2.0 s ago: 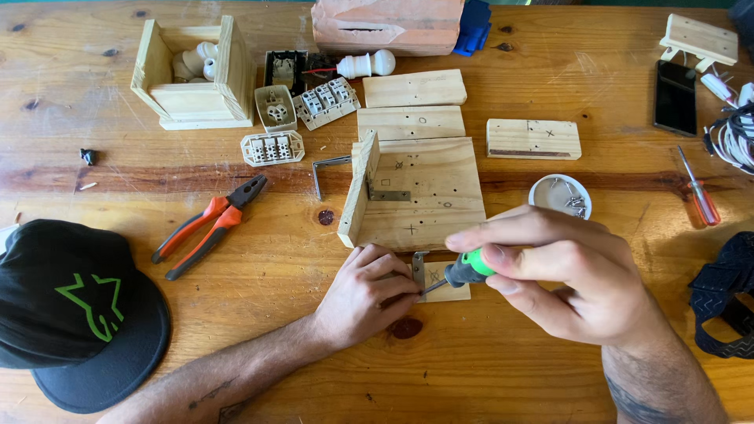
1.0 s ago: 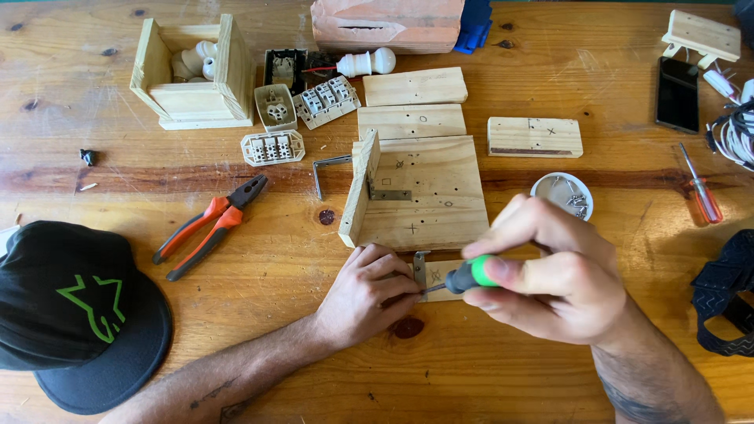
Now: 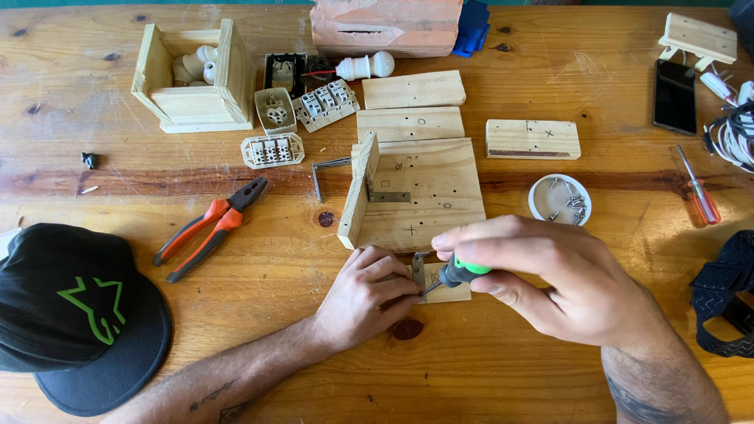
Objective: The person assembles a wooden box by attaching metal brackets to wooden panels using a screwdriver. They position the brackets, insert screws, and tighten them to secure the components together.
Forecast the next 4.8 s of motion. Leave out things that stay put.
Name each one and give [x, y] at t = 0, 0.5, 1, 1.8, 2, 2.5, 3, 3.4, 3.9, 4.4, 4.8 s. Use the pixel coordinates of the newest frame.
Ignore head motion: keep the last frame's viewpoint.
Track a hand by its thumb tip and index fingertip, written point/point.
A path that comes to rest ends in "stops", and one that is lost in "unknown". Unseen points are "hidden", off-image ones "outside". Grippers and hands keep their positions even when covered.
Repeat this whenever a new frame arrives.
green and black screwdriver: [455, 272] [456, 284] [449, 279] [462, 272] [491, 263] [694, 232] [619, 158] [577, 211] [619, 237] [571, 220] [606, 166]
small wooden panel with metal bracket: [426, 283] [424, 284] [422, 284] [422, 285] [423, 286] [436, 316] [434, 309] [435, 293] [432, 214] [469, 191] [505, 133]
left hand: [423, 296]/[420, 291] [423, 296]/[421, 291] [422, 297]/[417, 291] [422, 295]/[419, 291] [421, 297]/[409, 285] [426, 327]/[431, 298] [421, 323]/[430, 283] [417, 325]/[407, 264] [445, 273]/[399, 127] [521, 203]/[518, 144] [397, 140]/[386, 136]
right hand: [476, 288]/[466, 253] [464, 304]/[464, 270] [462, 299]/[439, 256] [447, 287]/[453, 251] [485, 274]/[468, 253] [631, 191]/[642, 186] [585, 147]/[594, 151] [527, 221]/[530, 203] [546, 218]/[557, 211] [532, 192]/[533, 177] [565, 145]/[580, 128]

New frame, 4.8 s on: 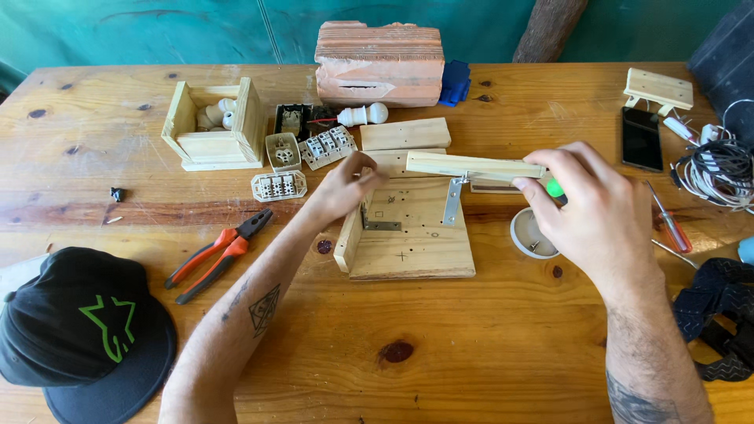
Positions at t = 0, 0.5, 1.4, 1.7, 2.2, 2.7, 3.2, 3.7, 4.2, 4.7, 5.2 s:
green and black screwdriver: [558, 193] [551, 197] [476, 218] [482, 223] [495, 230] [495, 235] [492, 232] [492, 230] [493, 232] [493, 231] [549, 221]
small wooden panel with metal bracket: [474, 167] [467, 175] [413, 219] [424, 219] [433, 228] [435, 229] [429, 226] stops
wooden base board with upright side panel: [409, 224] [407, 249] [414, 282] [413, 285] [415, 287] [421, 289] stops
left hand: [385, 175]/[377, 172] [382, 201]/[386, 204] [358, 233]/[348, 244] [375, 231]/[373, 233] [373, 248]/[374, 209] [379, 257]/[399, 265] [402, 279]/[386, 288] [404, 303]/[399, 286] [404, 306]/[401, 289] [404, 305]/[401, 290] [405, 304]/[408, 284]
right hand: [524, 176]/[534, 162] [511, 189]/[525, 172] [453, 219]/[448, 204] [460, 228]/[457, 212] [472, 235]/[470, 217] [469, 244]/[480, 229] [463, 238]/[473, 224] [463, 234]/[469, 219] [464, 238]/[467, 220] [465, 236]/[468, 220] [517, 225]/[518, 219]

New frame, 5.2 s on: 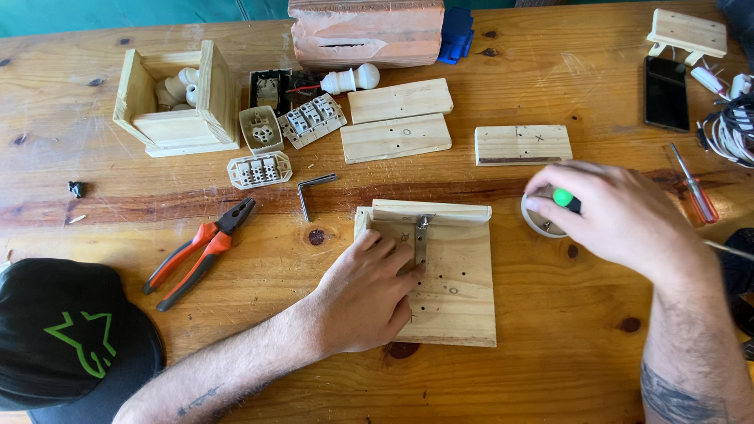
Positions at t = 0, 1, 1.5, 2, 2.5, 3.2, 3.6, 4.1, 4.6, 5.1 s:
green and black screwdriver: [570, 203] [571, 199] [567, 192] [467, 268] [439, 255] [519, 234] [499, 215] [484, 204] [452, 183] [445, 173]
right hand: [533, 208]/[534, 200] [557, 206]/[561, 199] [554, 194]/[569, 186] [461, 265]/[448, 261] [451, 249]/[425, 237] [471, 234]/[484, 250] [569, 150]/[533, 215] [546, 138]/[517, 200] [490, 150]/[457, 149] [484, 139]/[468, 123]

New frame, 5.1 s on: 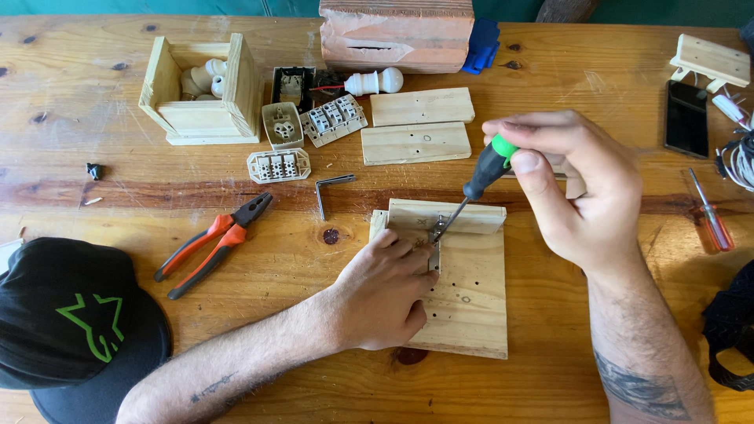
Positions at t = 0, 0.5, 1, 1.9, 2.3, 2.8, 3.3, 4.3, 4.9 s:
green and black screwdriver: [478, 184] [486, 197] [479, 195] [478, 192] [486, 200] [480, 197] [483, 201] [481, 198] [488, 200]
right hand: [521, 153]/[505, 136] [504, 177]/[547, 163] [525, 170]/[527, 163] [512, 172]/[518, 152] [490, 182]/[530, 152] [520, 171]/[517, 153] [522, 180]/[527, 168] [513, 188]/[529, 172] [500, 187]/[542, 164]

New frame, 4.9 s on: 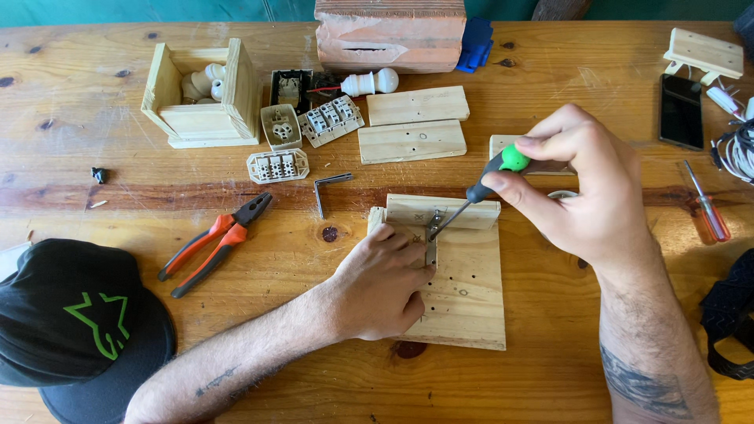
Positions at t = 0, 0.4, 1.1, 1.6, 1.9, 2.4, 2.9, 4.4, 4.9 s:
green and black screwdriver: [479, 191] [482, 189] [479, 186] [480, 181] [485, 183] [481, 193] [479, 185] [619, 195] [595, 193]
right hand: [491, 178]/[530, 154] [497, 172]/[544, 151] [509, 174]/[528, 145] [513, 164]/[523, 142] [497, 165]/[538, 139] [488, 186]/[535, 151] [516, 169]/[521, 149] [676, 199]/[647, 166] [569, 201]/[568, 199]

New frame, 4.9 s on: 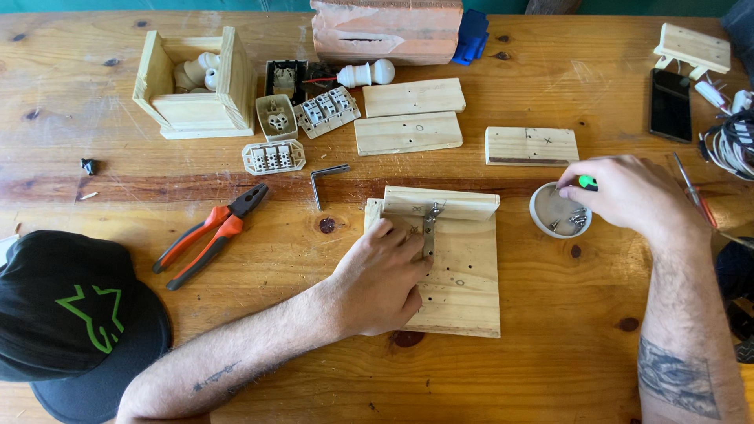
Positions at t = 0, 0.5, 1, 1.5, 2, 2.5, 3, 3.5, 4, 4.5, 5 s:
green and black screwdriver: [589, 185] [574, 186] [488, 259] [453, 257] [465, 251] [530, 240] [511, 219] [506, 218] [507, 215] stops
right hand: [563, 193]/[562, 191] [559, 194]/[559, 191] [468, 257]/[456, 257] [452, 251]/[437, 253] [441, 252]/[442, 244] [653, 204]/[585, 251] [596, 164]/[552, 217] [583, 161]/[546, 211] [587, 159]/[548, 207] [535, 191]/[526, 198] [541, 194]/[523, 193]

